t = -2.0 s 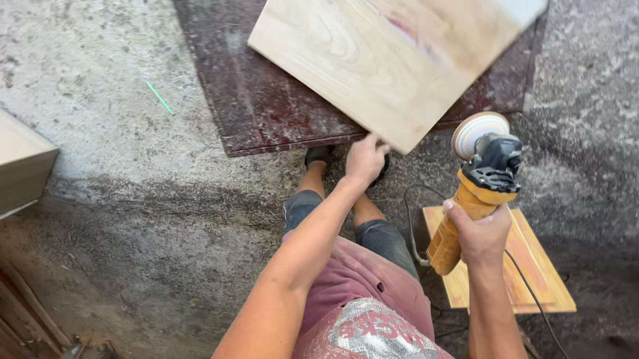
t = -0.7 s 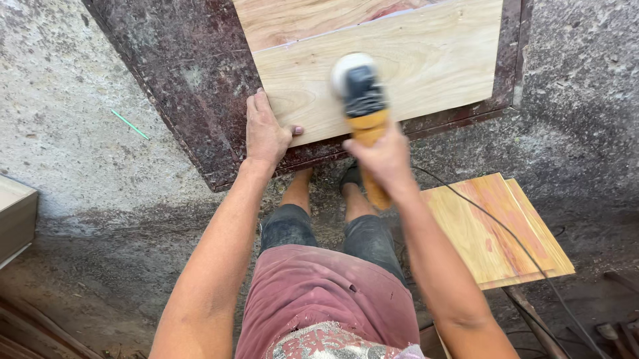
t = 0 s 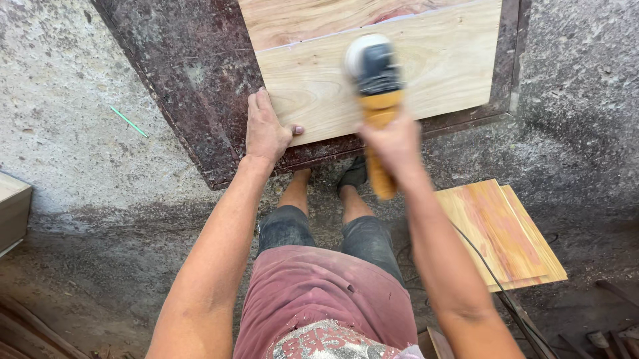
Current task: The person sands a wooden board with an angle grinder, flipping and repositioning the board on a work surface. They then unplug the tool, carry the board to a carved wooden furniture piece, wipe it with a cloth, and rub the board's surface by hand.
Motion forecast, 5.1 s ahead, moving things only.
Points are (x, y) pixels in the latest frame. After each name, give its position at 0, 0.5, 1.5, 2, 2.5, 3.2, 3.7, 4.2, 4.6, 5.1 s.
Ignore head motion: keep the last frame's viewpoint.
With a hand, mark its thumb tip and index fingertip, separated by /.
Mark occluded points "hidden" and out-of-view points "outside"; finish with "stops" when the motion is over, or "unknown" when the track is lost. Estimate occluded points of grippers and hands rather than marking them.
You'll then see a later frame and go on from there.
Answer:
yellow angle grinder: (380, 106) (491, 77) (456, 112) (450, 113) (468, 110) (462, 137) (446, 154) (380, 146) (468, 130) (457, 114)
right hand: (362, 125)/(376, 108) (465, 86)/(481, 73) (422, 125)/(442, 107) (428, 121)/(449, 102) (442, 120)/(462, 101) (434, 147)/(454, 129) (423, 165)/(446, 145) (367, 164)/(390, 141) (439, 141)/(460, 124) (428, 131)/(448, 110)

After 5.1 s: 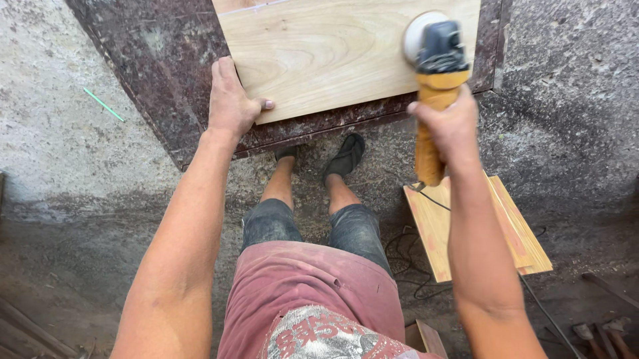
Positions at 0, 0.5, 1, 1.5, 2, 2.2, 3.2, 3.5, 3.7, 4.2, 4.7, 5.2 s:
yellow angle grinder: (439, 90) (340, 90) (397, 52) (444, 24) (277, 38) (342, 13) outside outside outside outside outside outside
left hand: (274, 104)/(238, 64) (277, 105)/(240, 65) (281, 105)/(240, 64) (280, 105)/(238, 61) (283, 102)/(238, 56) (285, 102)/(240, 59) (287, 81)/(254, 64) (288, 80)/(257, 64) (289, 77)/(257, 61) (293, 79)/(261, 61) (289, 78)/(259, 59) (291, 75)/(261, 67)
right hand: (409, 108)/(430, 86) (332, 112)/(349, 88) (370, 68)/(384, 53) (414, 42)/(435, 14) (273, 65)/(290, 39) (327, 44)/(339, 16) (393, 19)/outside outside (281, 26)/outside outside outside outside

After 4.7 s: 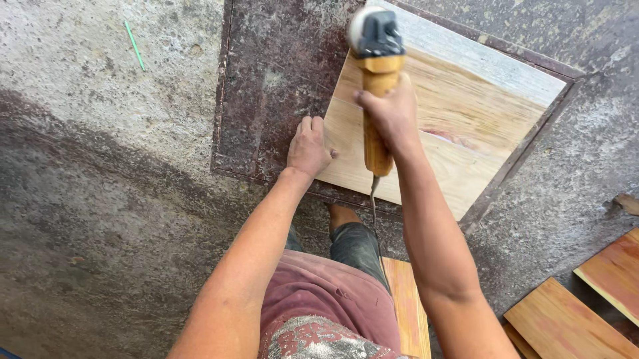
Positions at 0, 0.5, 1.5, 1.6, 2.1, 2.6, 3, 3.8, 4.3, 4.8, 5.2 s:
yellow angle grinder: (380, 80) (392, 91) (399, 241) (414, 254) (422, 257) (351, 192) (380, 205) (374, 206) (377, 215) (350, 221) (400, 254)
pale wooden board with a whitish strip: (434, 116) (434, 116) (424, 133) stops
left hand: (335, 151)/(321, 127) (338, 151)/(320, 133) (364, 105)/(355, 60) (386, 124)/(378, 75) (388, 126)/(399, 84) (401, 114)/(404, 71) (399, 116)/(403, 72) (378, 133)/(401, 71) (378, 129)/(399, 69) (376, 128)/(395, 69) (375, 130)/(394, 70)
right hand: (366, 96)/(387, 80) (374, 110)/(389, 90) (382, 240)/(401, 235) (398, 250)/(415, 246) (405, 251)/(421, 244) (336, 200)/(358, 192) (360, 203)/(380, 198) (359, 207)/(385, 200) (362, 216)/(382, 209) (335, 224)/(355, 217) (384, 247)/(400, 243)

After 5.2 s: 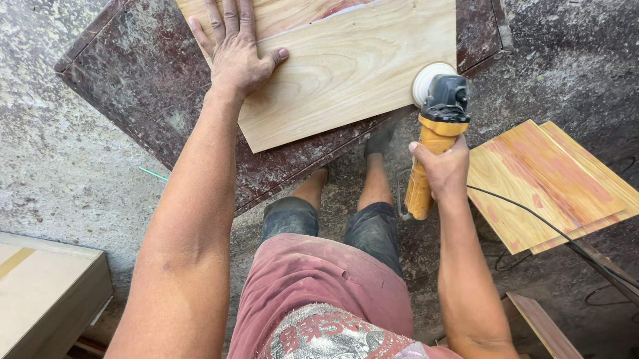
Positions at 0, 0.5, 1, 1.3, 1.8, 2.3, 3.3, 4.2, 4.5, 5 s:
yellow angle grinder: (438, 136) (400, 155) (391, 162) (432, 150) (479, 179) (477, 163) (484, 157) (436, 176) (507, 145) (560, 164)
pale wooden board with a whitish strip: (324, 15) (324, 15) (324, 15) (324, 15) (315, 14) (396, 39) stops
left hand: (290, 56)/outside (288, 55)/outside (285, 59)/outside (285, 59)/outside outside (340, 22)/outside (377, 21)/outside (371, 24)/outside (372, 24)/outside (365, 151)/(385, 116)
right hand: (411, 146)/(431, 124) (378, 168)/(399, 146) (377, 172)/(397, 151) (408, 159)/(425, 140) (456, 180)/(469, 170) (457, 168)/(470, 157) (498, 155)/(473, 145) (428, 194)/(442, 168) (486, 157)/(506, 137) (535, 173)/(557, 156)

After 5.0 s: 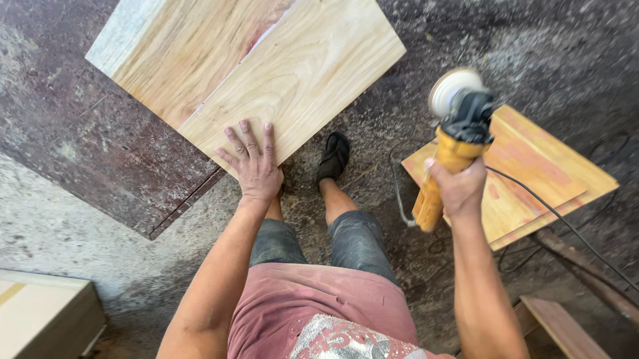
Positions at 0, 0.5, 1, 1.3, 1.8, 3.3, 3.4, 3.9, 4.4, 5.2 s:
yellow angle grinder: (455, 150) (331, 150) (344, 107) (339, 91) (255, 139) outside outside (417, 62) (411, 146) outside
left hand: (272, 158)/(267, 121) (219, 101)/(128, 48) (226, 99)/(130, 43) (227, 102)/(138, 51) (255, 162)/(248, 162) (258, 162)/(254, 162) (261, 163)/(258, 164) (258, 164)/(254, 165) (350, 257)/(348, 211) outside/(442, 337)
right hand: (431, 162)/(453, 141) (321, 169)/(341, 140) (325, 128)/(347, 99) (321, 115)/(335, 87) (255, 158)/(262, 127) (231, 5)/outside outside (394, 65)/(406, 63) (381, 155)/(401, 135) outside

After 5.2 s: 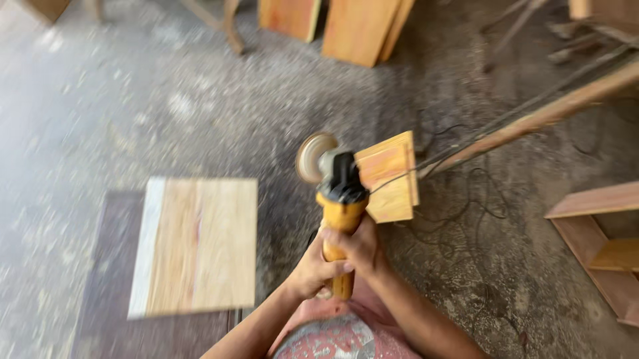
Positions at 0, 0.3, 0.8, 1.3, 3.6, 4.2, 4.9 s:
yellow angle grinder: (341, 214) (357, 162) (367, 100) (361, 56) outside outside outside
left hand: (351, 265)/(347, 233) (374, 209)/(377, 197) (387, 138)/(377, 124) (369, 78)/(363, 67) outside outside outside
right hand: (326, 231)/(331, 210) (440, 139)/(460, 118) outside (516, 107)/(505, 111) outside outside (499, 32)/(504, 37)

